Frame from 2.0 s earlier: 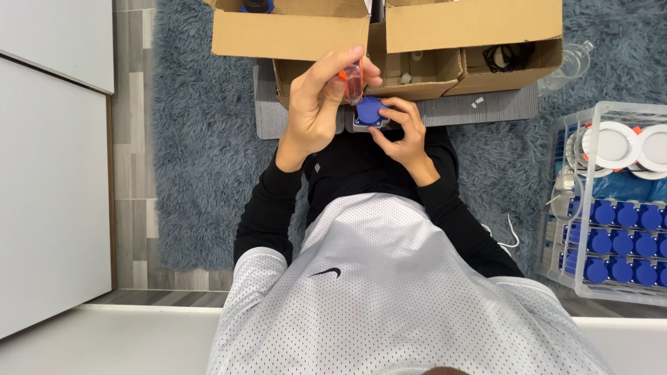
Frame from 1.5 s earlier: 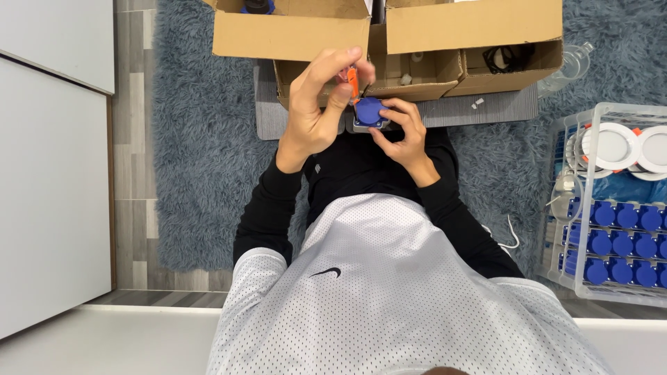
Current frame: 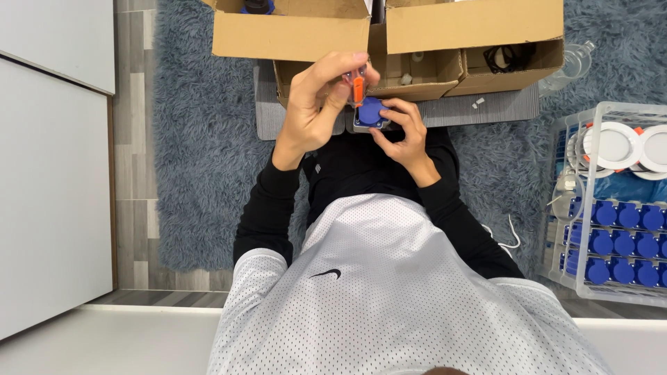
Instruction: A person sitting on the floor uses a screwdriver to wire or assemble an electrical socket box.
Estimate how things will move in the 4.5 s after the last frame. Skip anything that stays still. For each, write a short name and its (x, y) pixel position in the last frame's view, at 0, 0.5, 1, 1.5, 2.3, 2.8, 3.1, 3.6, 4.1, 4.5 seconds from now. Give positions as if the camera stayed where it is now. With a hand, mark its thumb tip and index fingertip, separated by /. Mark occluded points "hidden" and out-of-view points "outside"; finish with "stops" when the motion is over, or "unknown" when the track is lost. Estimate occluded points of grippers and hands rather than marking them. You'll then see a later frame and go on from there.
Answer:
orange-handled screwdriver: (356, 90) (355, 84) (357, 82) (357, 79) (357, 84) (357, 87) (251, 66) (279, 64) (294, 69) (292, 72)
left hand: (358, 91)/(364, 61) (374, 103)/(367, 57) (376, 98)/(368, 57) (371, 91)/(367, 54) (369, 97)/(368, 61) (362, 108)/(363, 58) (265, 69)/(188, 35) (292, 75)/(267, 38) (307, 79)/(285, 41) (307, 82)/(275, 46)

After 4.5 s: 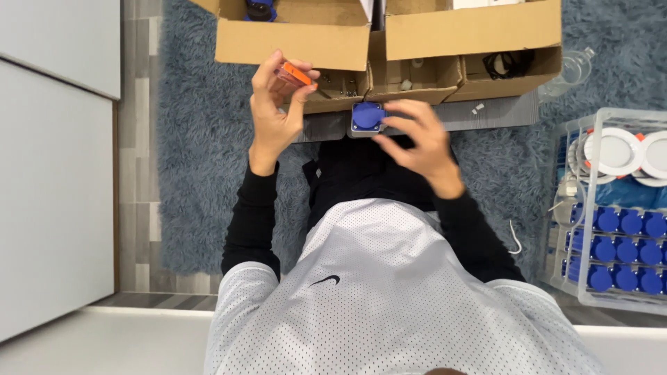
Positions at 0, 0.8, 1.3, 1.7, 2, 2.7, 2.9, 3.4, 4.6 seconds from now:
orange-handled screwdriver: (297, 78) (258, 93) (242, 98) (232, 97) (217, 99) (222, 96) (218, 97) (252, 114) (275, 114)
small metal screw: hidden (317, 89) (314, 88) (314, 83) (313, 86) (341, 95) (349, 97) (365, 102) (381, 116)
left hand: (312, 88)/(281, 53) (270, 95)/(207, 82) (253, 97)/(182, 94) (242, 97)/(162, 96) (225, 98)/(138, 104) (229, 93)/(141, 96) (223, 93)/(132, 98) (253, 114)/(167, 108) (273, 114)/(184, 98)

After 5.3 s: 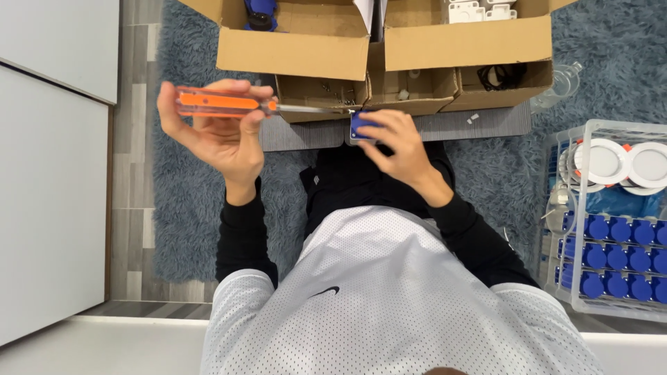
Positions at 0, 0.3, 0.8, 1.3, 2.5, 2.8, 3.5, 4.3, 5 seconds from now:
orange-handled screwdriver: (250, 104) (268, 91) (306, 85) (339, 73) (355, 75) (355, 73) (353, 74) (356, 78) (354, 80)
left hand: (256, 108)/(162, 84) (283, 92)/(207, 68) (318, 88)/(282, 58) (357, 94)/(330, 41) (347, 63)/(353, 25) (371, 74)/(361, 29) (347, 62)/(355, 26) (356, 67)/(363, 29) (360, 68)/(362, 35)
right hand: (357, 141)/(356, 130) (351, 146)/(351, 139) (359, 140)/(369, 151) stops

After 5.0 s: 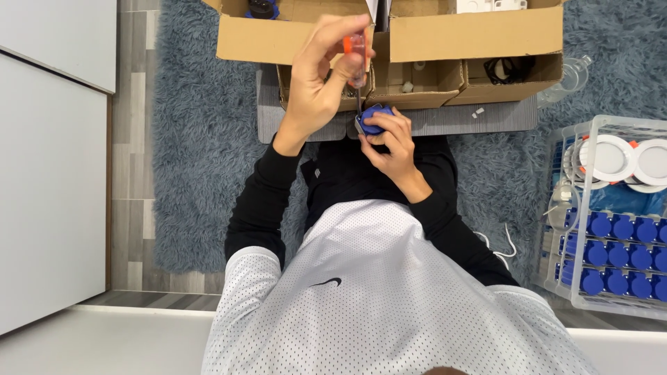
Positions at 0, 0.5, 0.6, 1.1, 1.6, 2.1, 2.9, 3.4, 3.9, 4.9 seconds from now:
orange-handled screwdriver: (356, 70) (361, 72) (362, 72) (361, 66) (364, 77) (369, 74) (365, 77) (364, 72) (364, 75) (310, 149)
left hand: (363, 57)/(365, 22) (357, 55)/(371, 22) (357, 55)/(373, 26) (380, 73)/(375, 32) (366, 66)/(375, 35) (370, 72)/(377, 36) (363, 66)/(373, 34) (361, 69)/(366, 31) (367, 76)/(368, 32) (327, 159)/(306, 123)

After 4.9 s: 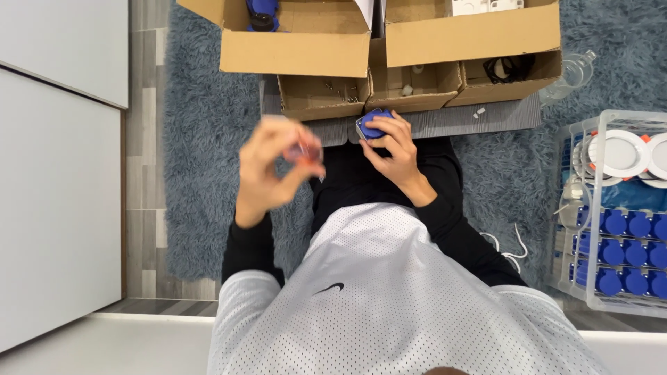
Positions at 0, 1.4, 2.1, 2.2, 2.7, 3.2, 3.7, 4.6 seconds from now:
orange-handled screwdriver: (306, 156) (404, 194) stops
white socket box with blue lid: (374, 125) (381, 175) (387, 176) (391, 174) (388, 176) (395, 172) (391, 174) (427, 175)
left hand: (325, 166)/(302, 131) (373, 178)/(373, 149) (383, 195)/(380, 155) (386, 201)/(383, 157) (380, 184)/(382, 155) (389, 198)/(383, 146) (384, 184)/(385, 152) (420, 198)/(422, 161)
right hand: (361, 138)/(368, 143) (388, 198)/(397, 146) (386, 211)/(392, 146) (394, 196)/(398, 145) (386, 194)/(389, 154) (400, 178)/(401, 148) (388, 202)/(395, 159) (442, 182)/(436, 149)

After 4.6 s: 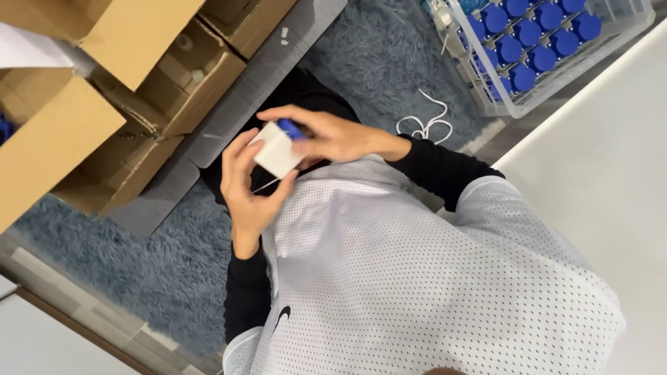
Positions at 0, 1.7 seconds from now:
left hand: (297, 168)/(263, 139) outside

